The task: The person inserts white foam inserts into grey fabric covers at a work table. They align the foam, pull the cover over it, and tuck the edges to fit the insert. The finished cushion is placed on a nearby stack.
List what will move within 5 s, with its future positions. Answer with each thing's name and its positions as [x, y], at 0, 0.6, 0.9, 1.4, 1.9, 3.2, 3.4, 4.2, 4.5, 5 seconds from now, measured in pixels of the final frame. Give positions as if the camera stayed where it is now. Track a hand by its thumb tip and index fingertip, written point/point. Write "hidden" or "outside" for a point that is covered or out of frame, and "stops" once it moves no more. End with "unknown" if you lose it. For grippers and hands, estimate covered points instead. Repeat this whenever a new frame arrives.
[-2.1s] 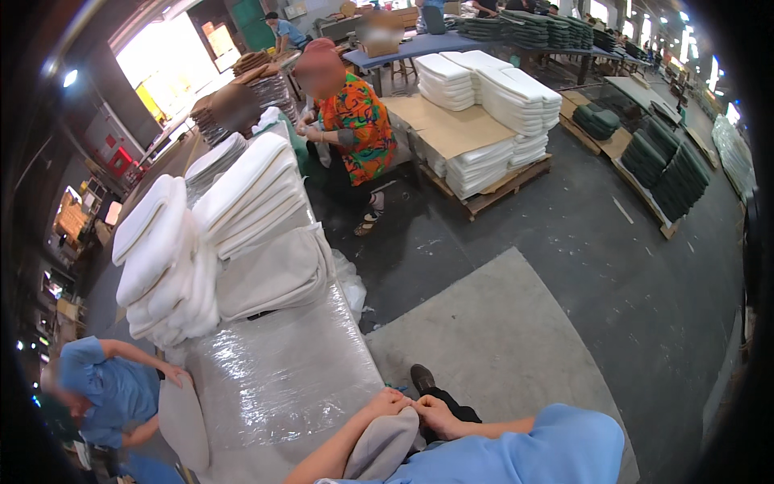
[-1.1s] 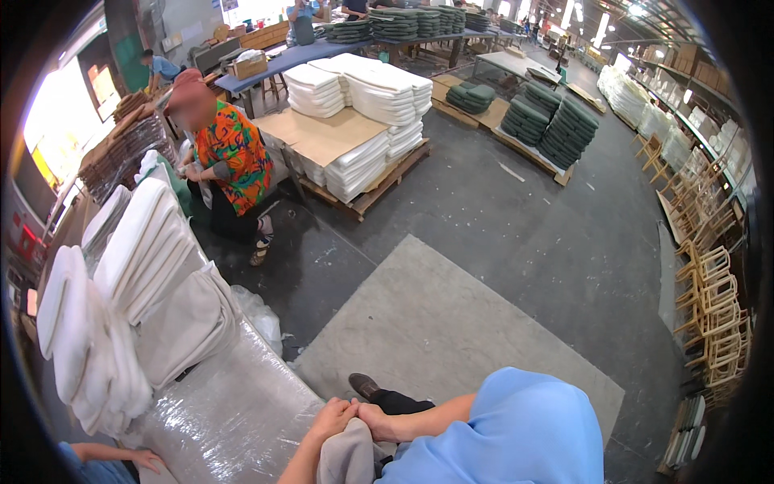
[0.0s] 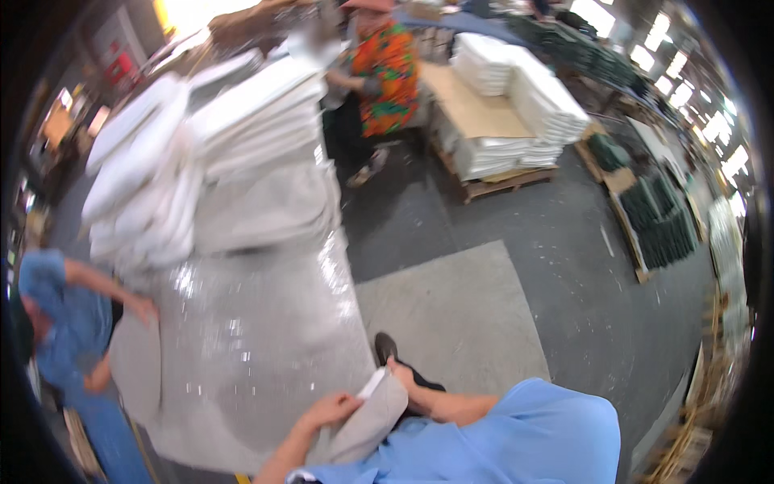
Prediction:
grey fabric cushion cover with white foam insert: [359, 430] [378, 432] [369, 437] [361, 442] [358, 434] [321, 417] [352, 446] [373, 452] [382, 454] [371, 446]
left hand: [362, 400]/[355, 408] [340, 394]/[337, 398] [334, 418]/[332, 421] [315, 446]/[313, 453] outside [289, 372]/[298, 381] [339, 406]/[346, 413] [366, 407]/[363, 411] [364, 418]/[361, 417] [362, 400]/[358, 405]
right hand: [388, 355]/[379, 369] [399, 357]/[390, 374] [397, 356]/[383, 376] [397, 351]/[381, 376] [398, 328]/[396, 330] [345, 453]/[338, 428] [393, 470]/[379, 455] [389, 393]/[385, 393] [390, 390]/[392, 393] [364, 389]/[366, 385]

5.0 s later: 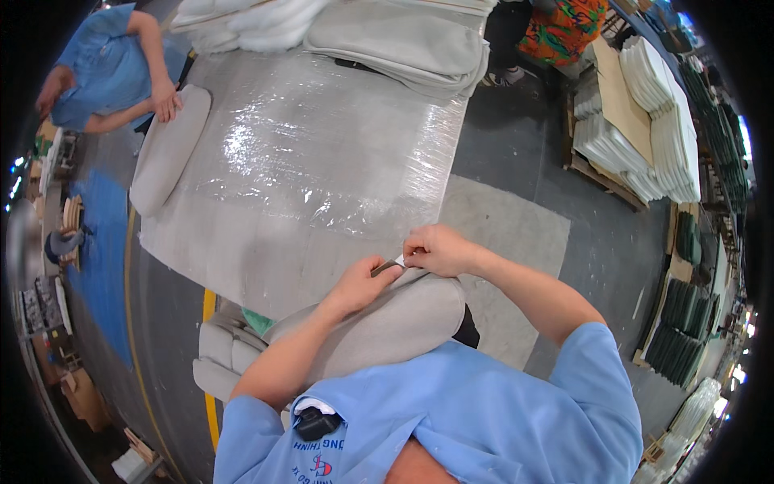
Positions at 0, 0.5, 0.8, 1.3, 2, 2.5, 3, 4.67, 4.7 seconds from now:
grey fabric cushion cover with white foam insert: [377, 329] [381, 321] [373, 318] [365, 309] [401, 314] [413, 329] [411, 329] [383, 322] [383, 322]
left hand: [398, 275]/[388, 278] [398, 270]/[382, 274] [396, 266]/[387, 266] [383, 269]/[385, 272] [409, 267]/[407, 266] [418, 277]/[415, 272] [418, 274]/[418, 268] [421, 257]/[418, 257] [421, 258]/[418, 257]
right hand: [408, 265]/[411, 261] [433, 226]/[429, 230] [442, 264]/[425, 267] [445, 263]/[424, 257] [481, 263]/[444, 252] [452, 269]/[422, 270] [452, 288]/[425, 288] [394, 276]/[387, 278] [394, 277]/[387, 279]

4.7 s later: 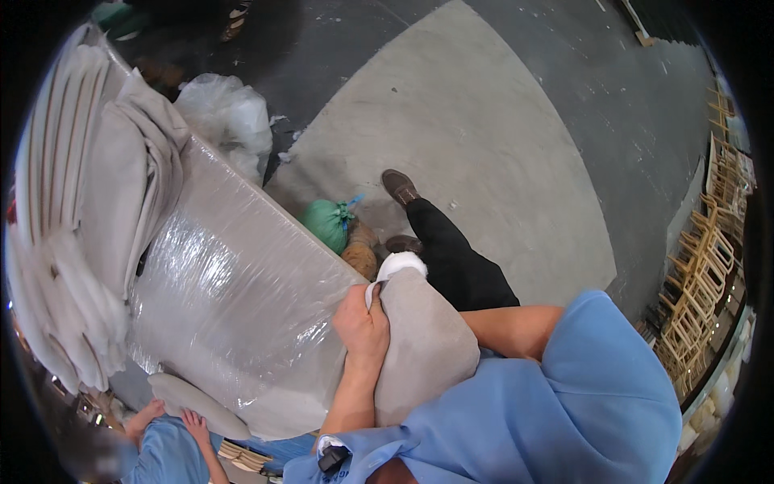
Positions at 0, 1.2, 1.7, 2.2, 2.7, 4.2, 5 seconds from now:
grey fabric cushion cover with white foam insert: [417, 357] [428, 368] [434, 350] [439, 348] [432, 345] [388, 352] [410, 351]
left hand: [376, 288]/[374, 290] [412, 293]/[402, 294] [418, 259]/[408, 273] [420, 249]/[413, 261] [412, 253]/[402, 253] [399, 218]/[411, 231] [362, 236]/[364, 215]
right hand: [387, 295]/[386, 295] [423, 278]/[430, 274] [424, 251]/[435, 254] [421, 253]/[428, 256] [415, 258]/[421, 262] [499, 253]/[471, 262] [422, 226]/[404, 267]

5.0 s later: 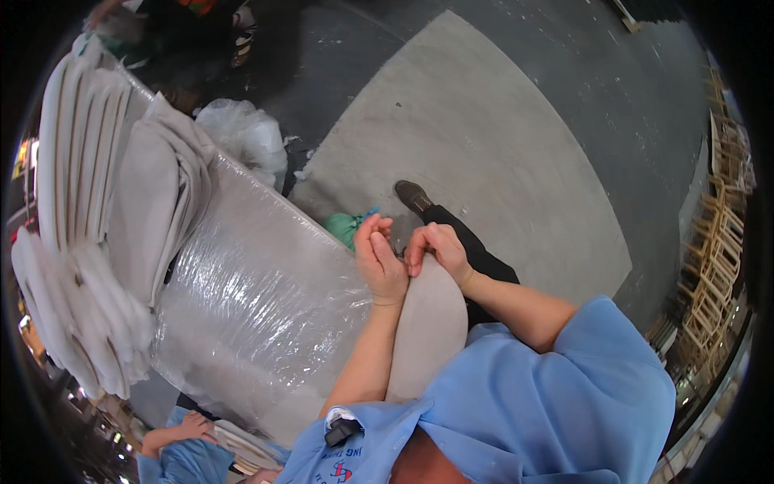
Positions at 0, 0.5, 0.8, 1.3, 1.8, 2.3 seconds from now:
grey fabric cushion cover with white foam insert: [426, 339] [434, 342] [434, 342] [430, 342] [409, 345] [409, 341]
left hand: [376, 235]/[377, 218] [417, 308]/[411, 263] [410, 299]/[407, 259] [400, 294]/[397, 262] [390, 287]/[391, 261] [386, 272]/[376, 245]
right hand: [429, 222]/[416, 262] [463, 221]/[427, 209] [439, 217]/[410, 215] [442, 218]/[416, 214] [425, 222]/[395, 224] [413, 237]/[388, 263]

